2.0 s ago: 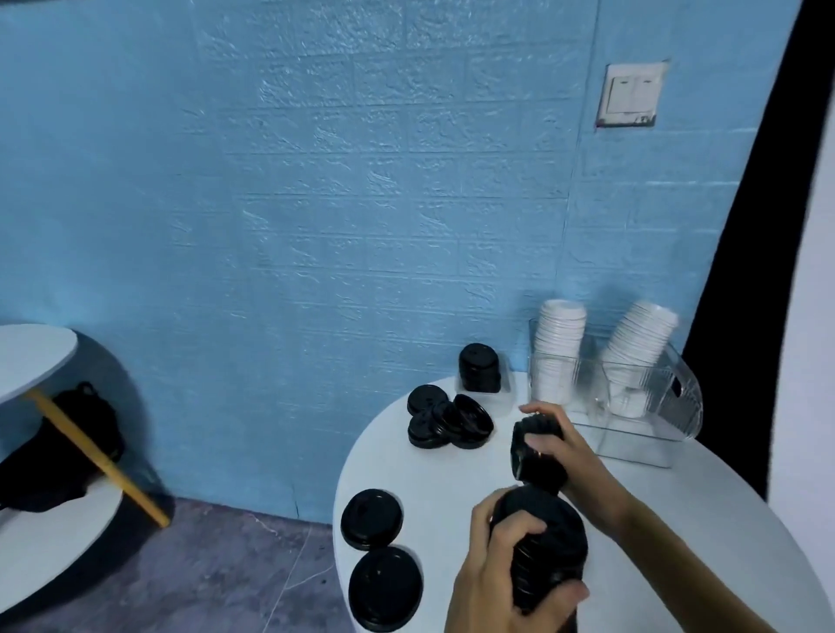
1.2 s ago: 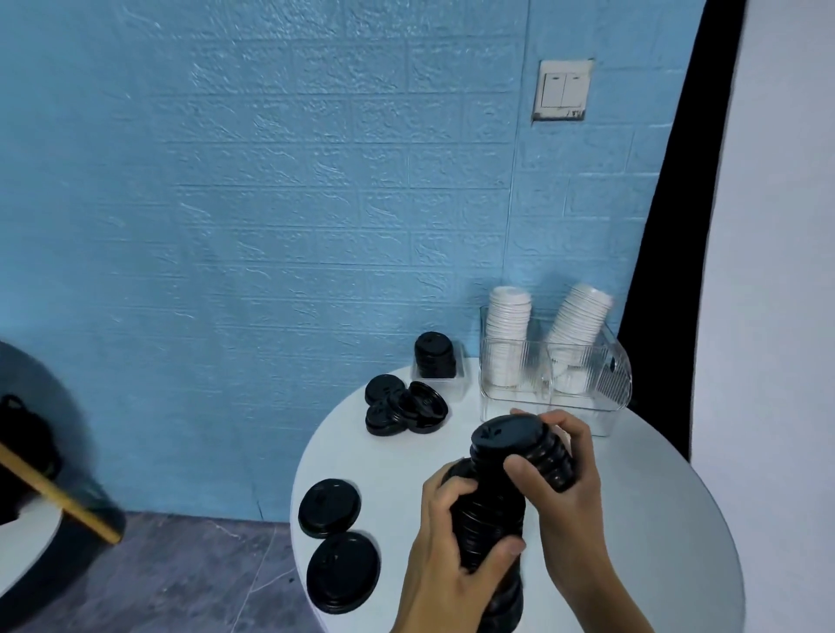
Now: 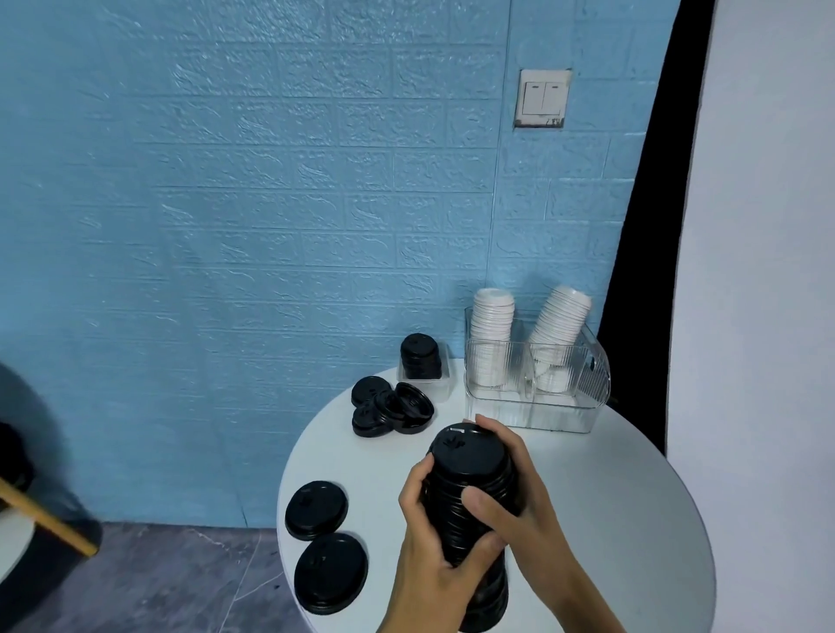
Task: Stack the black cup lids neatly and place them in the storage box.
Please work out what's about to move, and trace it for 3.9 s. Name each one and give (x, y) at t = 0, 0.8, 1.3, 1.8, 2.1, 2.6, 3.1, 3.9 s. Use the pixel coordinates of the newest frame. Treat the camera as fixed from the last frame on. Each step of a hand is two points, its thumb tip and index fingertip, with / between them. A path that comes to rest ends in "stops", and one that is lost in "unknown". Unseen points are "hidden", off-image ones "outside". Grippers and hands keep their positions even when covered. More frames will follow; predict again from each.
tall stack of black cup lids: (470, 525) (469, 525) (469, 526) (467, 535) (466, 542) (469, 543) (468, 547) (513, 334)
short stack of black cup lids: (470, 470) (470, 472) (470, 473) (465, 475) (466, 478) (465, 479) (467, 481) (517, 287)

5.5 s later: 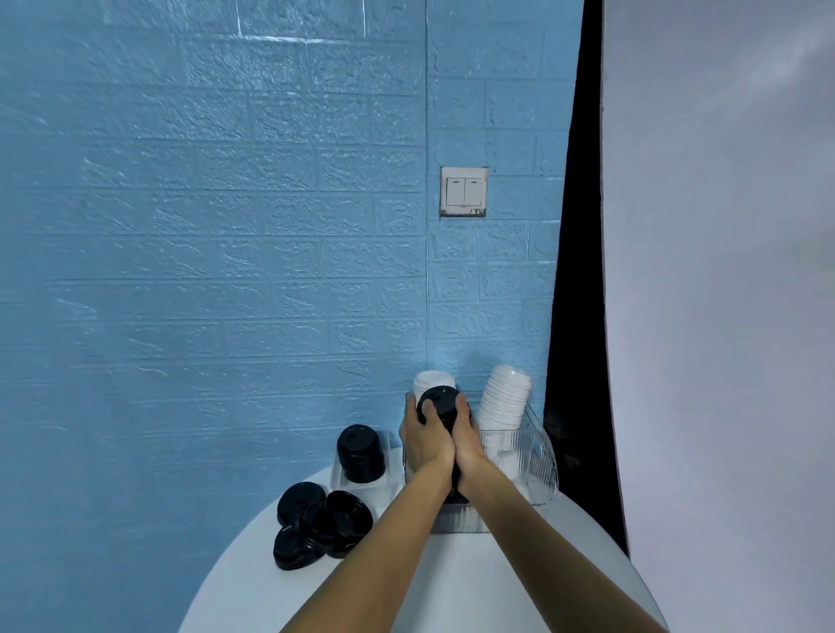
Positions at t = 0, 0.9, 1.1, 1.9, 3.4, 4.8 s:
tall stack of black cup lids: (444, 431) (444, 449) (444, 452) stops
left hand: (423, 402)/(410, 394) (437, 402)/(427, 386) (439, 404)/(429, 392) (454, 488)/(432, 392) (439, 499)/(411, 402) (451, 445)/(407, 390)
right hand: (453, 391)/(445, 414) (453, 389)/(439, 395) (452, 393)/(440, 401) (447, 402)/(448, 396) (420, 435)/(448, 406) (429, 417)/(476, 388)

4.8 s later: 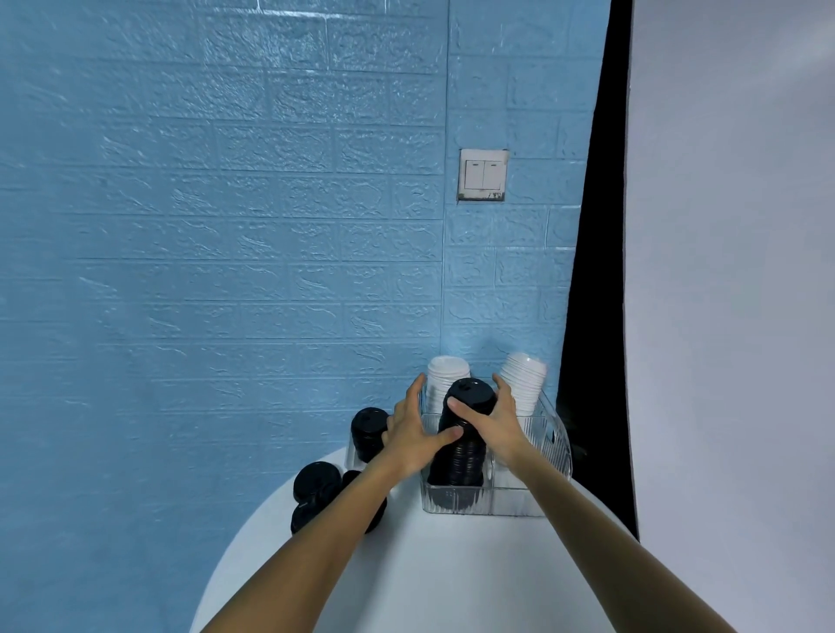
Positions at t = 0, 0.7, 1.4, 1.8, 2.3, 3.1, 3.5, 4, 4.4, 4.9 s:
black cup lid: hidden outside outside outside (353, 589) hidden hidden hidden hidden hidden
black cup lid: hidden outside outside outside (357, 595) (366, 585) (369, 579) (386, 573) (397, 600) (397, 600)
black cup lid: (361, 495) (361, 495) (361, 495) (361, 495) (361, 495) (361, 495) (370, 497) (380, 519) (387, 530) (414, 543)
black cup lid: (304, 518) (304, 518) (304, 518) (304, 518) (304, 518) (321, 512) (331, 520) (344, 530) (351, 539) (360, 546)
left hand: (466, 429)/(423, 373) (359, 441)/(331, 384) outside/(256, 601) outside/(262, 620) outside/(358, 540) (362, 516)/(307, 467) (388, 516)/(360, 474) (379, 536)/(360, 526) (382, 540)/(373, 531) (388, 558)/(375, 521)
right hand: (445, 400)/(490, 373) (459, 448)/(489, 399) outside outside (333, 626)/(339, 567) (354, 626)/(356, 548) (355, 624)/(360, 545) (372, 617)/(392, 537) (370, 548)/(389, 513) (420, 522)/(419, 510)

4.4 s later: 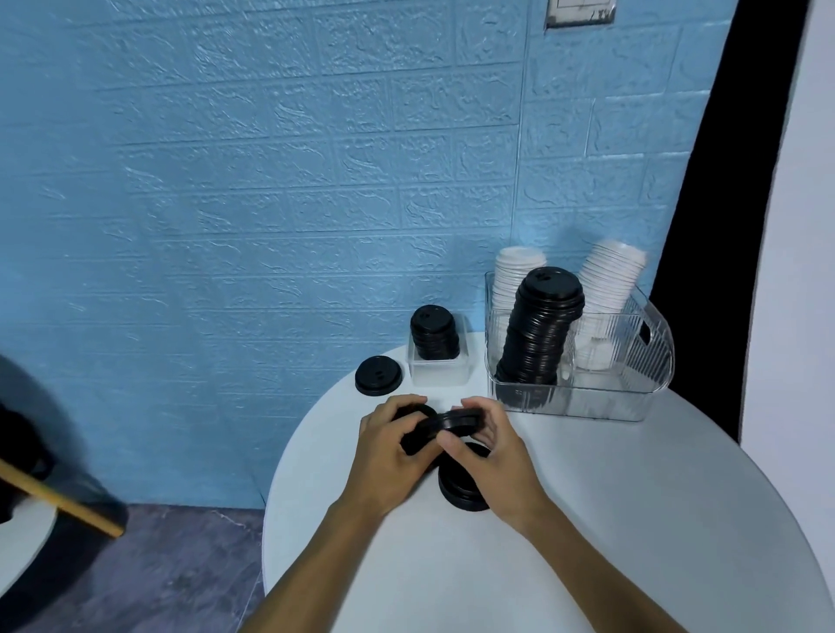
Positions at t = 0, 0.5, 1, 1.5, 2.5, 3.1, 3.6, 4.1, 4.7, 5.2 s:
black cup lid: (463, 486) (463, 486) (463, 486) (478, 471) (464, 463) (466, 462) (463, 456) (466, 457) (462, 455) (458, 450)
black cup lid: (454, 423) (484, 438) (480, 471) (480, 459) hidden hidden hidden hidden hidden hidden
black cup lid: (416, 429) (425, 436) (429, 437) (417, 415) (393, 423) (392, 412) (458, 442) (472, 440) hidden hidden
black cup lid: (402, 398) (402, 398) (402, 398) (402, 398) (402, 398) (402, 398) (402, 398) (416, 429) (429, 404) (458, 432)
left hand: (449, 432)/(439, 423) (457, 449)/(441, 414) (441, 460)/(444, 403) (440, 428)/(415, 374) (421, 432)/(403, 391) (426, 420)/(399, 377) (485, 463)/(482, 425) (430, 450)/(433, 420) (400, 385)/(412, 383) (434, 403)/(431, 402)
right hand: (437, 438)/(457, 406) (491, 416)/(490, 404) (478, 447)/(487, 436) (466, 508)/(471, 425) (449, 482)/(461, 411) (456, 477)/(467, 420) (451, 491)/(466, 403) (460, 477)/(467, 413) (446, 482)/(469, 405) (434, 480)/(459, 396)

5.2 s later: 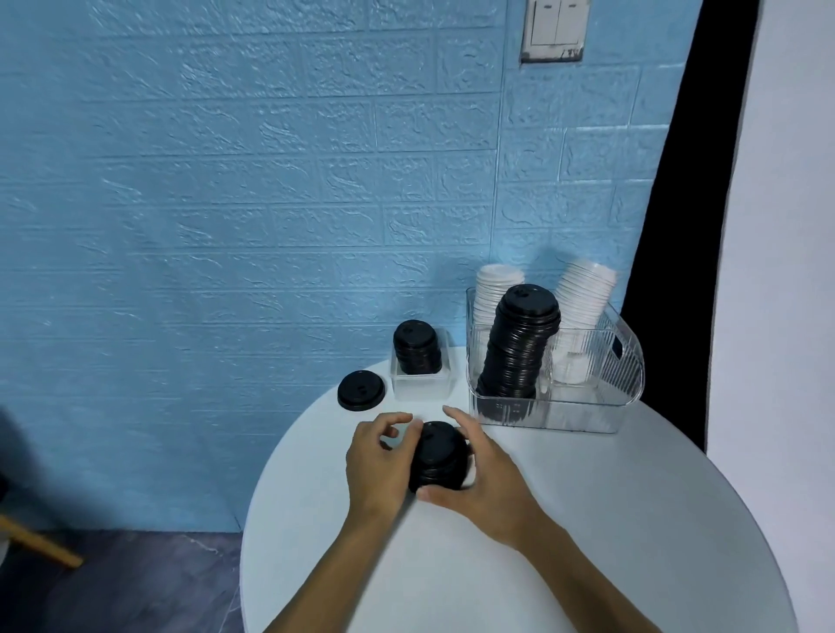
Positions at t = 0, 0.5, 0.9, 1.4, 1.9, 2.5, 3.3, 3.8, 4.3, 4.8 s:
black cup lid: (361, 390) (361, 390) (365, 385) (368, 383) (441, 448) hidden hidden hidden hidden hidden
short stack of black cup lids: (417, 346) (417, 346) (417, 346) (417, 346) (417, 346) (424, 344) (433, 352) (412, 330) (442, 429) (447, 424)
left hand: (416, 418)/(413, 417) (400, 413)/(406, 414) (381, 403)/(362, 356) (399, 401)/(376, 359) (468, 481)/(452, 422) (435, 343)/(418, 299) (441, 368)/(433, 339) (421, 358)/(415, 319) (442, 470)/(462, 406) (451, 478)/(462, 397)
right hand: (416, 495)/(441, 410) (422, 488)/(436, 432) (415, 492)/(437, 436) (415, 495)/(437, 436) (424, 499)/(444, 410) (414, 489)/(433, 412) (415, 485)/(434, 413) (415, 487)/(435, 413) (415, 492)/(435, 420) (412, 495)/(464, 388)

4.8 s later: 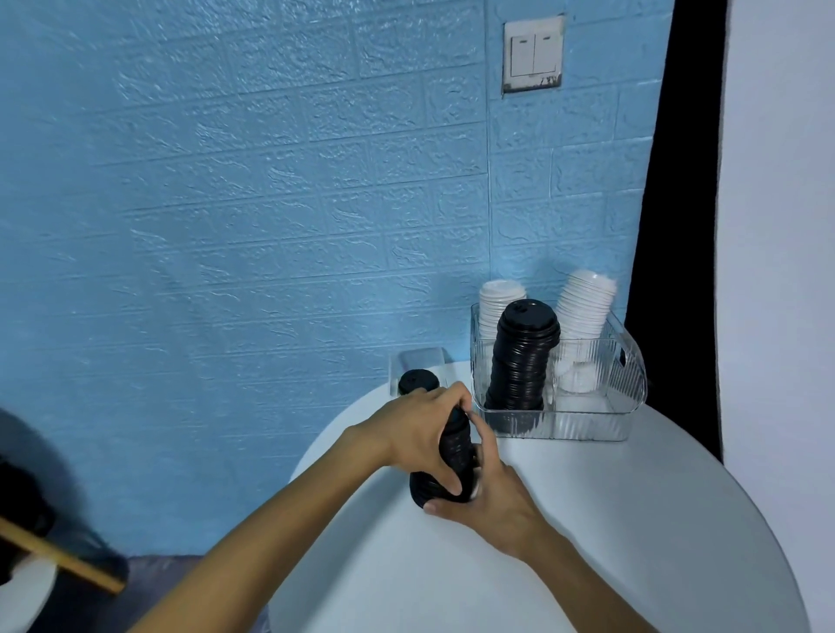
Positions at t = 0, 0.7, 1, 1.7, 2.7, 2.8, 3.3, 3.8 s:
black cup lid: (441, 486) (438, 480) (435, 474) (441, 464) (438, 470) (437, 476) (437, 486) (439, 489)
short stack of black cup lids: (453, 440) (433, 442) (430, 442) (436, 435) (435, 439) (433, 441) (433, 447) (438, 451)
black cup lid: (417, 381) (417, 381) (417, 381) (422, 355) (428, 419) (426, 419) (425, 419) (433, 427)
left hand: (459, 492)/(466, 413) (459, 492)/(438, 393) (420, 371)/(424, 364) (436, 366)/(425, 346) (435, 422)/(435, 399) (434, 417)/(432, 400) (433, 418)/(434, 429) (428, 421)/(437, 449)
right hand: (423, 510)/(467, 405) (416, 513)/(445, 410) (417, 511)/(446, 409) (422, 502)/(459, 403) (417, 507)/(460, 402) (421, 510)/(458, 403) (444, 418)/(443, 430) (452, 431)/(443, 443)

